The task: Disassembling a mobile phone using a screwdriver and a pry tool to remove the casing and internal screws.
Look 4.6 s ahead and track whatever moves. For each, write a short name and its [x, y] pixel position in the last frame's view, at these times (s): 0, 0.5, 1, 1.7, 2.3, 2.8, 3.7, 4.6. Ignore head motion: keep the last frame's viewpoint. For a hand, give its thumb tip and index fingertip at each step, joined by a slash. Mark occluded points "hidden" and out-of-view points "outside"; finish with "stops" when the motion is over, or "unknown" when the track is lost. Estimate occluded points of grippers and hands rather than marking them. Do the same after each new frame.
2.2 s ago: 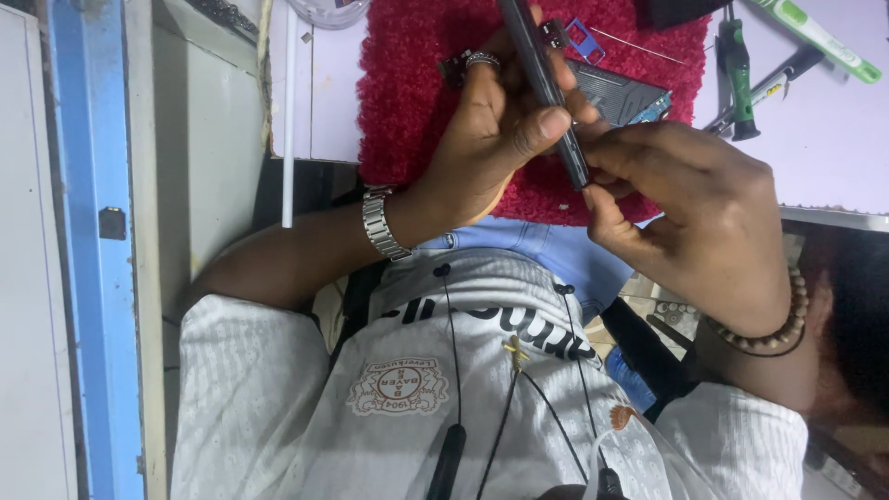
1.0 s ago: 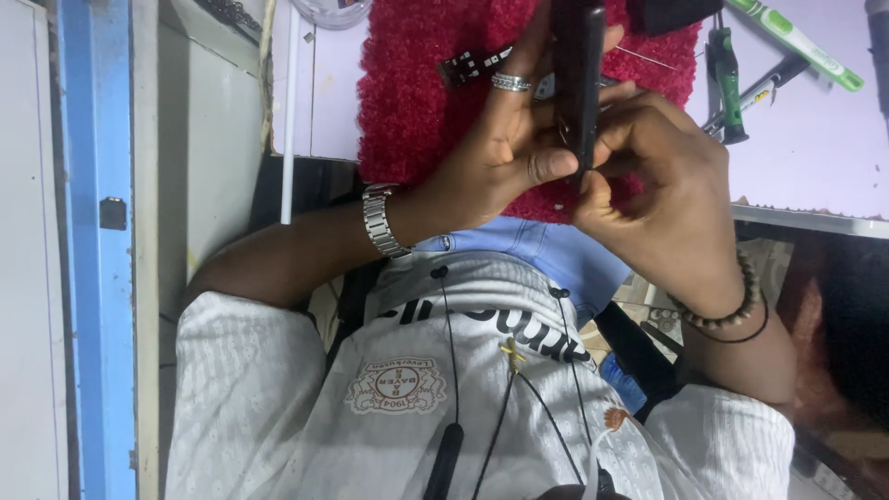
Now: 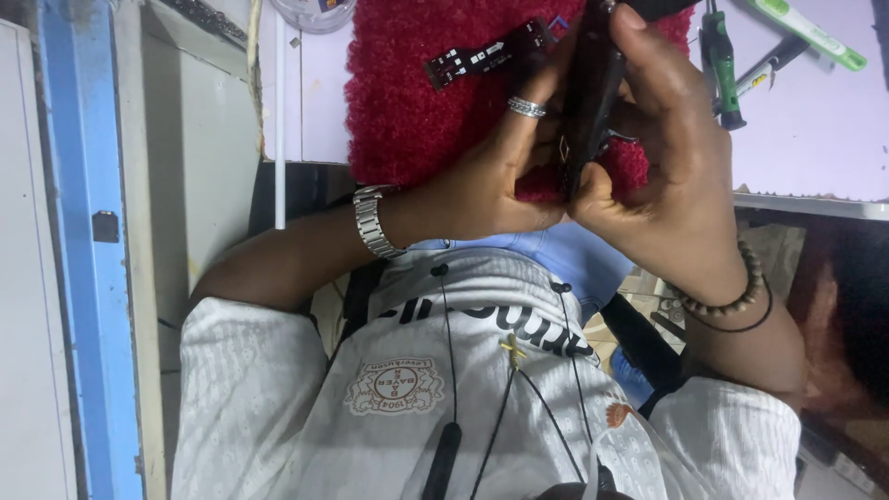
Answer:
black phone body with screen and circuit board: [599, 97] [596, 105] [613, 114] [597, 120] [614, 114] [638, 81] [645, 89] [603, 60]
black phone front casing with keypad: [583, 97] [580, 105] [593, 111] [577, 115] [554, 103] [549, 82] [548, 83] [506, 77]
left hand: [581, 216]/[563, 58] [585, 209]/[572, 48] [585, 223]/[579, 59] [577, 193]/[575, 64] [561, 164]/[555, 51] [555, 127]/[552, 28] [574, 168]/[564, 73] [546, 137]/[526, 70]
right hand: [585, 160]/[625, 33] [592, 151]/[631, 52] [630, 137]/[663, 70] [610, 144]/[641, 82] [617, 124]/[689, 54] [707, 19]/outside [739, 40]/outside [606, 112]/[612, 54]

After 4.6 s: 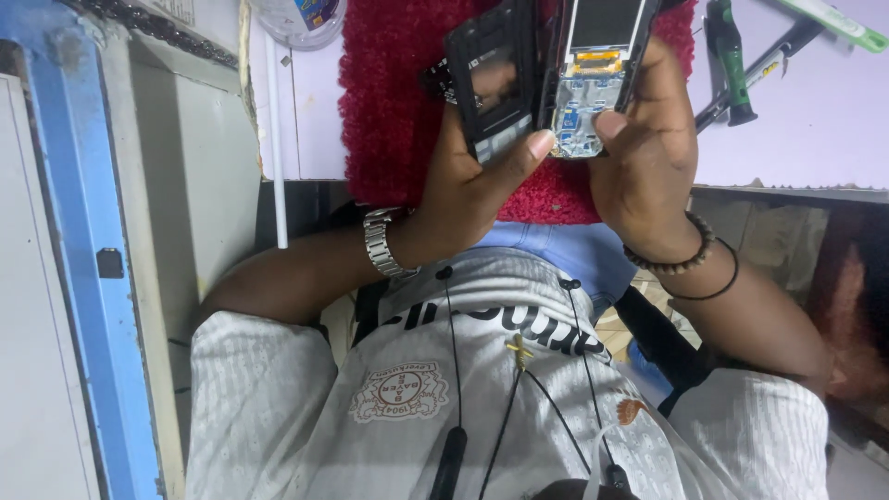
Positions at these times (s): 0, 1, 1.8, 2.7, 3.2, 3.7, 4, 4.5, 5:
black phone body with screen and circuit board: [597, 58] [594, 73] [593, 74] [559, 70] [527, 79] [524, 80] [531, 81] [522, 79] [512, 93]
black phone front casing with keypad: [497, 81] [499, 88] [499, 89] [482, 92] [472, 89] [464, 84] [476, 97] [458, 100] [459, 120]
thin metal pry needle: [628, 34] [628, 34] [628, 34] [628, 34] [628, 34] [628, 34] [626, 68] [623, 122] [572, 171]
left hand: [542, 141]/[518, 71] [534, 138]/[516, 73] [530, 136]/[519, 75] [525, 131]/[518, 68] [520, 107]/[536, 38] [521, 107]/[526, 24] [531, 145]/[522, 50] [529, 150]/[490, 69] [523, 156]/[486, 92]
right hand: [603, 113]/[607, 50] [607, 119]/[608, 51] [604, 121]/[611, 48] [604, 116]/[616, 25] [692, 65]/[687, 42] [665, 60]/[660, 53] [676, 45]/[698, 56] [669, 105]/[715, 95] [611, 180]/[634, 189]

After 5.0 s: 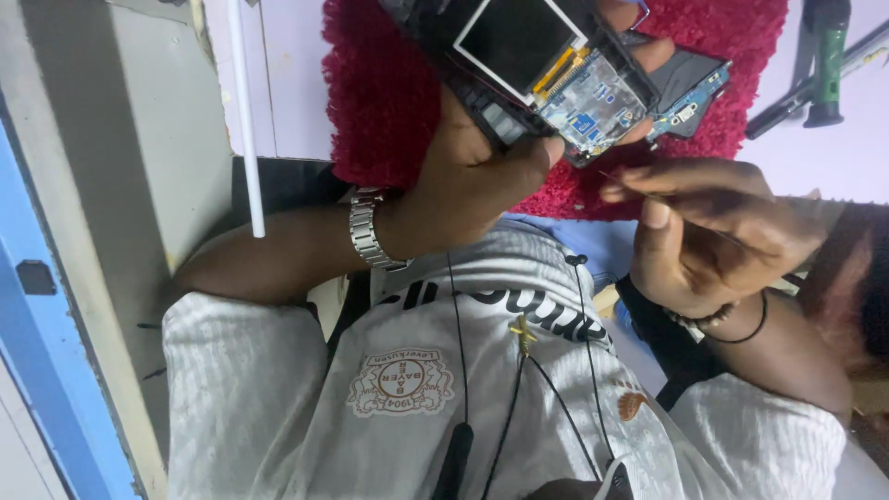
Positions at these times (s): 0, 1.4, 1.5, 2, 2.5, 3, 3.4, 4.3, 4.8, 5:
black phone body with screen and circuit board: [549, 65] [547, 77] [548, 77] [557, 75] [668, 101] [665, 135] [652, 123] [621, 159] [642, 155] [665, 156]
black phone front casing with keypad: [479, 94] [475, 119] [476, 119] [485, 113] [568, 69] [586, 85] [585, 123] [619, 145] [635, 168] [654, 167]
left hand: [553, 146]/[515, 59] [573, 157]/[568, 62] [575, 157]/[572, 64] [573, 163]/[560, 57] [584, 175]/[597, 63] [601, 189]/[602, 72] [617, 203]/[591, 51] [626, 205]/[610, 78] [601, 204]/[655, 102] [619, 205]/[661, 84]
right hand: [664, 197]/[691, 212] [644, 191]/[678, 205] [641, 191]/[681, 208] [664, 193]/[708, 204] outside [679, 163]/[692, 172] [646, 168]/[654, 153] [591, 211]/[618, 155] [660, 184]/[685, 133] [698, 181]/[732, 135]

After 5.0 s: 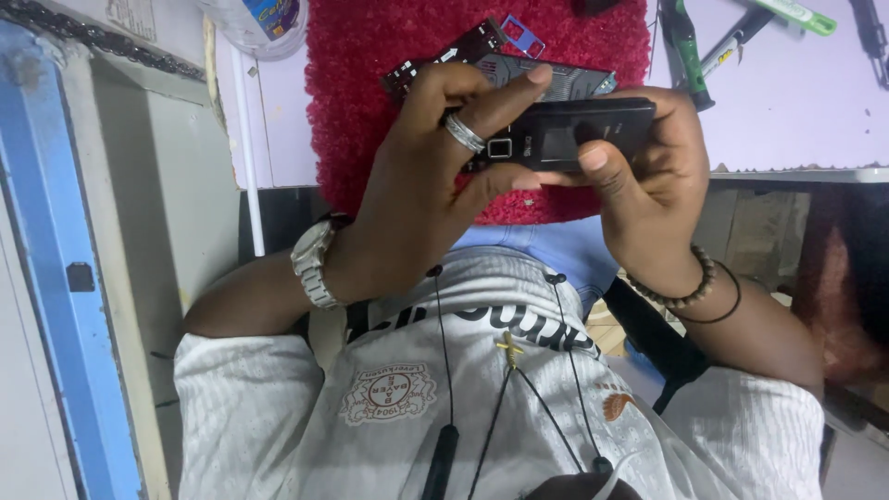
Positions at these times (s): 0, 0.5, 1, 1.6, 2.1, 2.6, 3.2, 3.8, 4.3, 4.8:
black phone body with screen and circuit board: [558, 132] [561, 131] [568, 157] [583, 201] [576, 280] [649, 214] [587, 218] [554, 252] [494, 106] [490, 91]
black phone front casing with keypad: [553, 142] [557, 145] [568, 164] [584, 212] [579, 284] [649, 223] [588, 226] [554, 257] hidden hidden
left hand: [526, 169]/[535, 77] [489, 140]/[523, 95] [493, 165]/[523, 137] [579, 199]/[559, 159] [567, 293]/[580, 229] [566, 248]/[585, 179] [561, 246]/[564, 207] [564, 271]/[576, 208] [503, 101]/[547, 97] [433, 66]/[567, 99]
right hand: [590, 148]/[615, 115] [630, 147]/[603, 91] [632, 174]/[611, 135] [618, 210]/[625, 179] [574, 363]/[610, 210] [666, 237]/[692, 192] [598, 234]/[615, 203] [600, 293]/[592, 210] unknown

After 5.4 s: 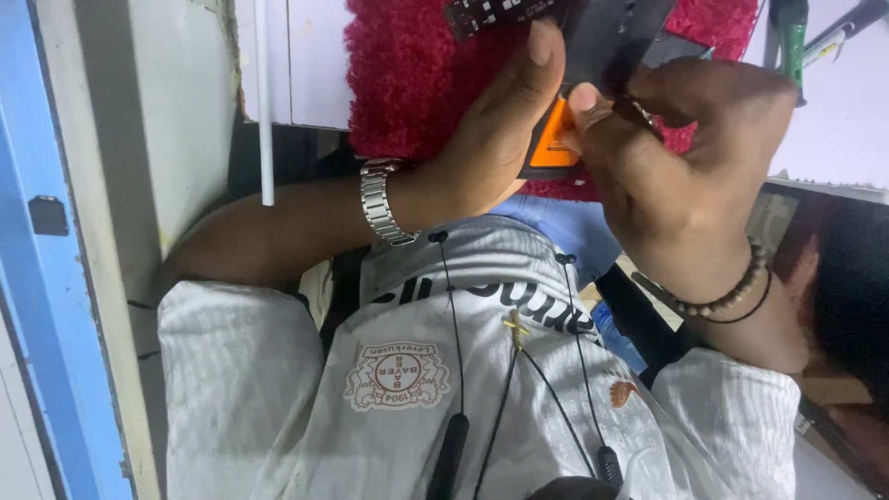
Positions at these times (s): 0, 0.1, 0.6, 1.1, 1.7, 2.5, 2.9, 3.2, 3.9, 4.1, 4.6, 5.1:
black phone body with screen and circuit board: [594, 62] [593, 59] [653, 22] [641, 35] [638, 28] [646, 25] [648, 27] [648, 26] [648, 27] [648, 27] [646, 26] [635, 30]
black phone front casing with keypad: hidden hidden [649, 28] [637, 41] [636, 34] [643, 32] [643, 32] [643, 31] [645, 32] [646, 32] [643, 31] [631, 39]
left hand: [542, 31]/[624, 10] [539, 34]/[631, 22] [581, 100]/outside [577, 98]/outside [580, 97]/outside [591, 100]/outside [594, 102]/outside [596, 103]/outside [596, 105]/outside [598, 106]/outside [600, 110]/outside [606, 155]/outside
right hand: [575, 103]/[586, 121] [565, 123]/[578, 107] [636, 99]/[682, 41] [642, 94]/[665, 46] [643, 92]/[666, 42] [648, 89]/[663, 40] [649, 89]/[664, 42] [649, 91]/[665, 43] [652, 90]/[665, 40] [652, 89]/[663, 38] [653, 90]/[662, 40] [644, 105]/[656, 46]

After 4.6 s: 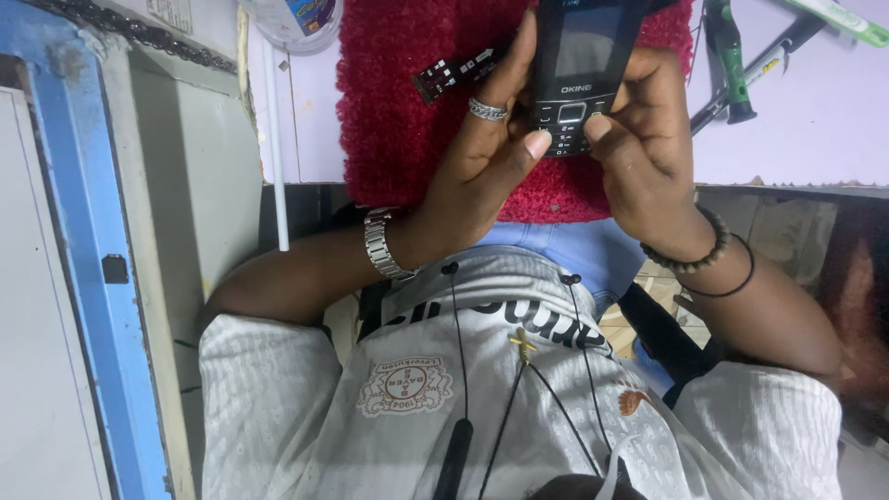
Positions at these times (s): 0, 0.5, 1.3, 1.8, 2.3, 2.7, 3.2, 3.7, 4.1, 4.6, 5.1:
black phone body with screen and circuit board: [579, 69] [570, 73] [431, 114] [419, 92] [454, 99] [464, 102] [456, 90] [455, 93] [453, 92] [454, 91] [484, 87]
orange phone battery: hidden hidden [467, 152] [442, 120] [464, 132] [473, 139] [461, 116] [458, 117] [458, 118] [458, 116] [489, 118]
green and black screwdriver: [729, 60] [729, 60] [729, 60] [716, 62] [703, 64] [693, 65] [732, 145] [684, 151] [688, 153] [689, 144] [751, 100]
left hand: [551, 138]/[531, 26] [563, 174]/[515, 42] [435, 162]/[469, 39] [389, 101]/[473, 87] [385, 98]/[509, 107] [405, 100]/[521, 122] [392, 66]/[510, 96] [392, 68]/[506, 88] [392, 66]/[509, 96] [396, 65]/[508, 91] [522, 117]/[552, 44]
right hand: [595, 118]/[598, 79] [587, 131]/[592, 84] [512, 225]/[503, 158] [797, 71]/[786, 73] unknown

